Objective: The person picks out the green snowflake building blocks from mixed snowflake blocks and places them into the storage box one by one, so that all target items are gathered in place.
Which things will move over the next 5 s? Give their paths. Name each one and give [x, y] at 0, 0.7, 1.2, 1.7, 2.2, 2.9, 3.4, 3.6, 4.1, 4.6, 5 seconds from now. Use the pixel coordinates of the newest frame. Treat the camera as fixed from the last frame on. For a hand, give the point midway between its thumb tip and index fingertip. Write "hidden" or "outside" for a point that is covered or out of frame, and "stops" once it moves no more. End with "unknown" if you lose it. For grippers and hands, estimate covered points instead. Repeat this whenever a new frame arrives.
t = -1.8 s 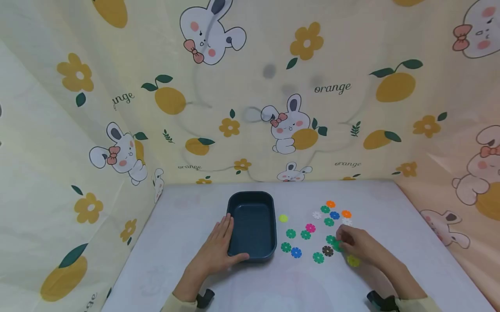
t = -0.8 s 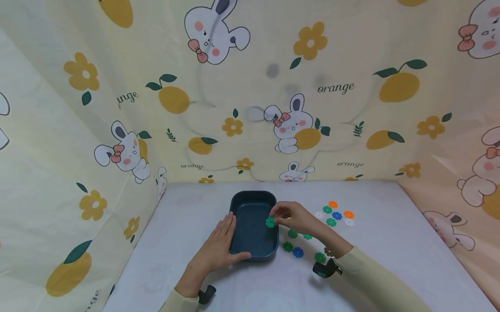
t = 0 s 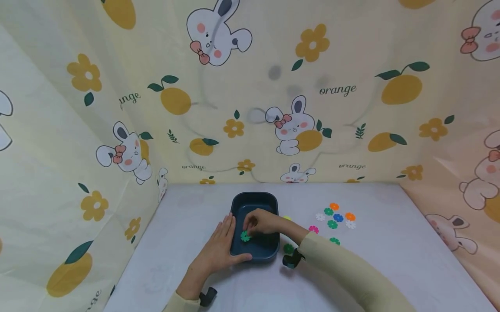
green snowflake block: [288, 249] [288, 249] [288, 249] [288, 249] [288, 249] [288, 246] [283, 224] [277, 218] [255, 220] [244, 225] [243, 229]
right hand: [251, 232] [248, 231] [272, 222] [293, 235] [293, 248] [294, 242] [290, 221] [284, 217] [261, 217] [251, 221] [250, 226]

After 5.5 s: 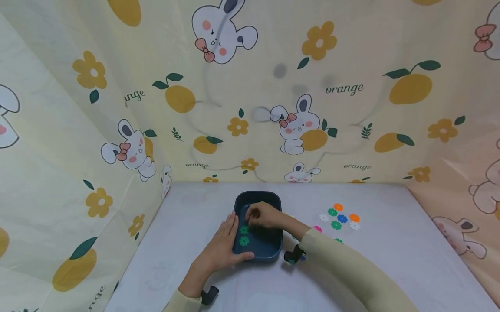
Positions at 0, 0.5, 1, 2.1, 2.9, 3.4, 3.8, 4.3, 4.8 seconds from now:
green snowflake block: [296, 235] [296, 235] [296, 235] [295, 231] [260, 216] [249, 218] [249, 219] [246, 221] [244, 222]
right hand: [253, 221] [279, 213] [300, 227] [301, 227] [266, 213] [256, 214] [256, 216] [254, 216] [261, 208]

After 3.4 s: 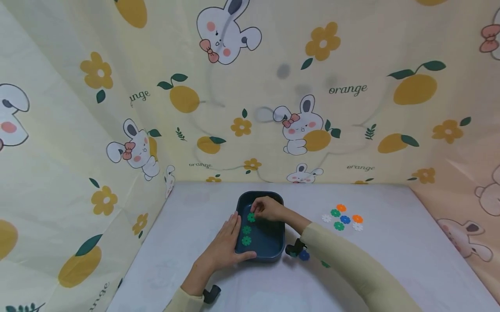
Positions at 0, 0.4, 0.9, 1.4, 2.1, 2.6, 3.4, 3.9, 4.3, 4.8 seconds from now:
green snowflake block: [314, 237] [314, 237] [314, 237] [314, 237] [314, 237] [314, 237] [302, 222] [267, 210] [251, 209] [250, 211]
right hand: [259, 214] [258, 216] [257, 216] [263, 208] [309, 222] [317, 236] [306, 219] [274, 207] [259, 208] [258, 210]

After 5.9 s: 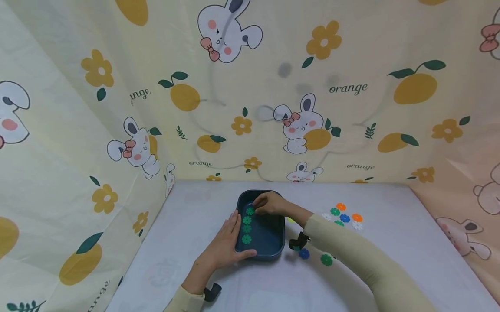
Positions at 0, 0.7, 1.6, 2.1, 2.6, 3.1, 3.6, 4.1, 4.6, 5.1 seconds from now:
green snowflake block: [327, 259] [327, 259] [327, 259] [327, 256] [299, 227] [269, 222] [259, 233] [257, 238] stops
right hand: [260, 208] [308, 206] [330, 261] [328, 254] [305, 225] [276, 219] [264, 228] [261, 233] [266, 222] [306, 218]

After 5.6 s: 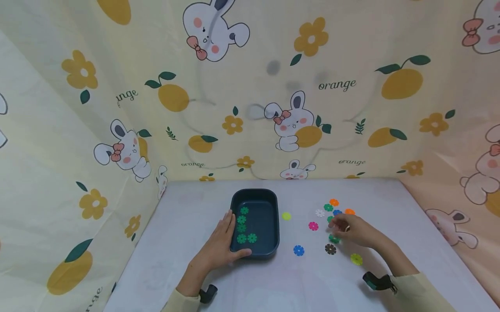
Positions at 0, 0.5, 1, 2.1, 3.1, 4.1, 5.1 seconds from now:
green snowflake block: [334, 238] [334, 237] [322, 225] [258, 216] [250, 228] stops
right hand: [335, 232] [338, 238] [326, 223] [264, 213] [255, 223] [285, 208] [337, 222]

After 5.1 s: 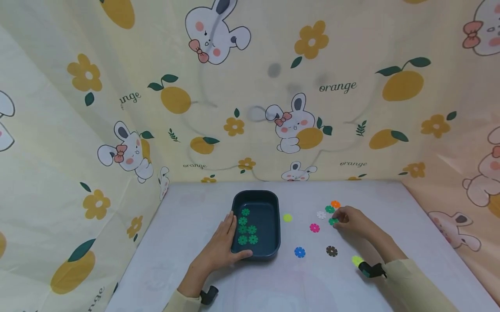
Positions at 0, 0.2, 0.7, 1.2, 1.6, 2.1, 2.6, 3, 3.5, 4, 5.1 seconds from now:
green snowflake block: [333, 221] [333, 221] [322, 216] [286, 207] [263, 210] [251, 218] stops
right hand: [338, 223] [338, 223] [327, 213] [291, 204] [269, 207] [257, 213] [256, 215] [255, 214] [274, 206] [310, 202] [334, 207]

